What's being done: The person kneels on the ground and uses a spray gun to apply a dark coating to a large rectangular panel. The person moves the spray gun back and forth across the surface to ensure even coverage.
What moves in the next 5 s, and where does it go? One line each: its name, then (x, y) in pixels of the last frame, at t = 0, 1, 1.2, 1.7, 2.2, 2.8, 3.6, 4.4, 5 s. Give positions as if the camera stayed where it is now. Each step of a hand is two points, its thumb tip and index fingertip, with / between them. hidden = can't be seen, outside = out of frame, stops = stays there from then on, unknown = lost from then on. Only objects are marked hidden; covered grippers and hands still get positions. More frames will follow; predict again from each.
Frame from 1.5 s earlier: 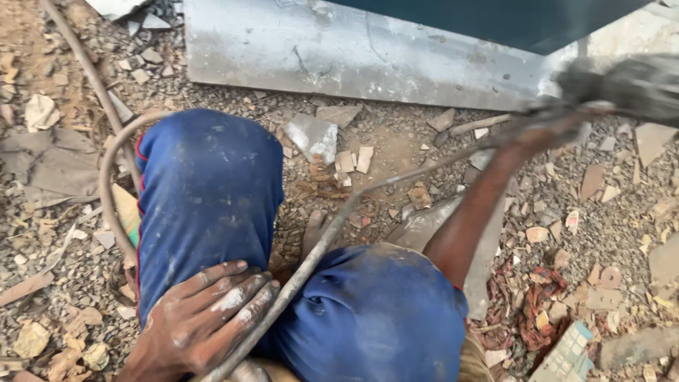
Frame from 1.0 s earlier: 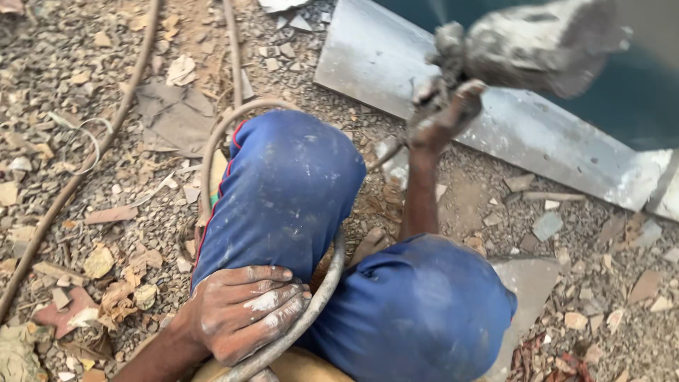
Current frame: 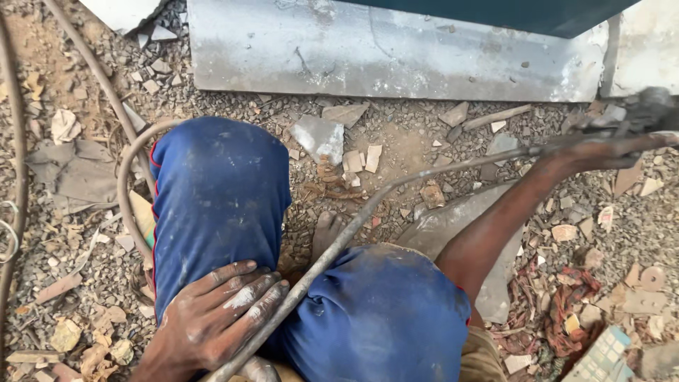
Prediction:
paint-covered metal spray gun with hose: (649, 115) outside (511, 34) (659, 117) (531, 37) outside (631, 106) (401, 14) (473, 39)
left hand: (267, 313)/(279, 284) (209, 347)/(210, 321) (229, 339)/(232, 307) (277, 315)/(294, 282) (251, 356)/(255, 298) (189, 355)/(202, 328) (280, 334)/(290, 288) outside/(214, 320) outside/(225, 321)
right hand: (655, 140)/(652, 117) (342, 40)/(336, 34) (475, 71)/(479, 65) (639, 140)/(664, 133) (487, 86)/(523, 63) (291, 26)/(278, 31) (622, 130)/(622, 116) (380, 57)/(360, 61) (435, 74)/(437, 65)

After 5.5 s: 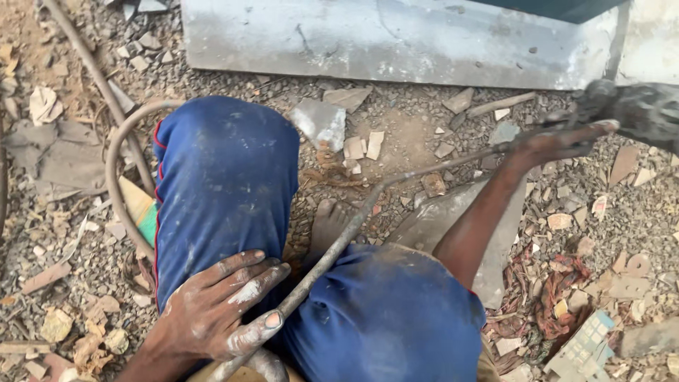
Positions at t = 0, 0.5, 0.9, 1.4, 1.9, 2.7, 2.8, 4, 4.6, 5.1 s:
paint-covered metal spray gun with hose: (631, 111) (514, 55) (374, 11) (461, 30) (607, 114) (365, 20) (338, 8) (609, 103) (403, 21) outside
left hand: (272, 325)/(278, 307) (180, 320)/(230, 306) (120, 353)/(180, 313) (161, 358)/(175, 335) (249, 329)/(262, 291) (145, 377)/(138, 338) outside/(122, 345) (243, 328)/(247, 290) (131, 369)/(133, 345) outside/(114, 348)
right hand: (588, 118)/(622, 126) (483, 89)/(483, 75) (350, 60)/(344, 53) (433, 64)/(429, 58) (563, 126)/(584, 129) (346, 65)/(333, 59) (324, 56)/(317, 47) (563, 106)/(595, 110) (375, 62)/(368, 55) (363, 40)/(354, 39)

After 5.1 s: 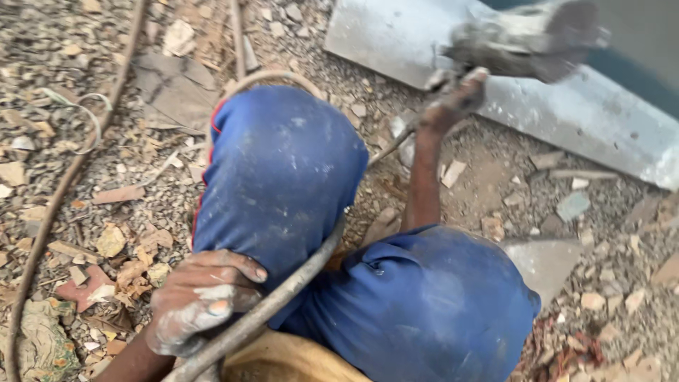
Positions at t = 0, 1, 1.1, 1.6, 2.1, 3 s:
paint-covered metal spray gun with hose: (515, 42) (658, 189) (621, 155) (491, 43) (293, 65) outside
left hand: (227, 341)/(237, 301) (308, 325)/(321, 265) (280, 330)/(301, 261) (216, 343)/(248, 277) (213, 255)/(188, 201) outside
right hand: (477, 78)/(464, 73) (631, 203)/(626, 190) (588, 170)/(577, 153) (462, 75)/(451, 66) (342, 96)/(344, 44) outside

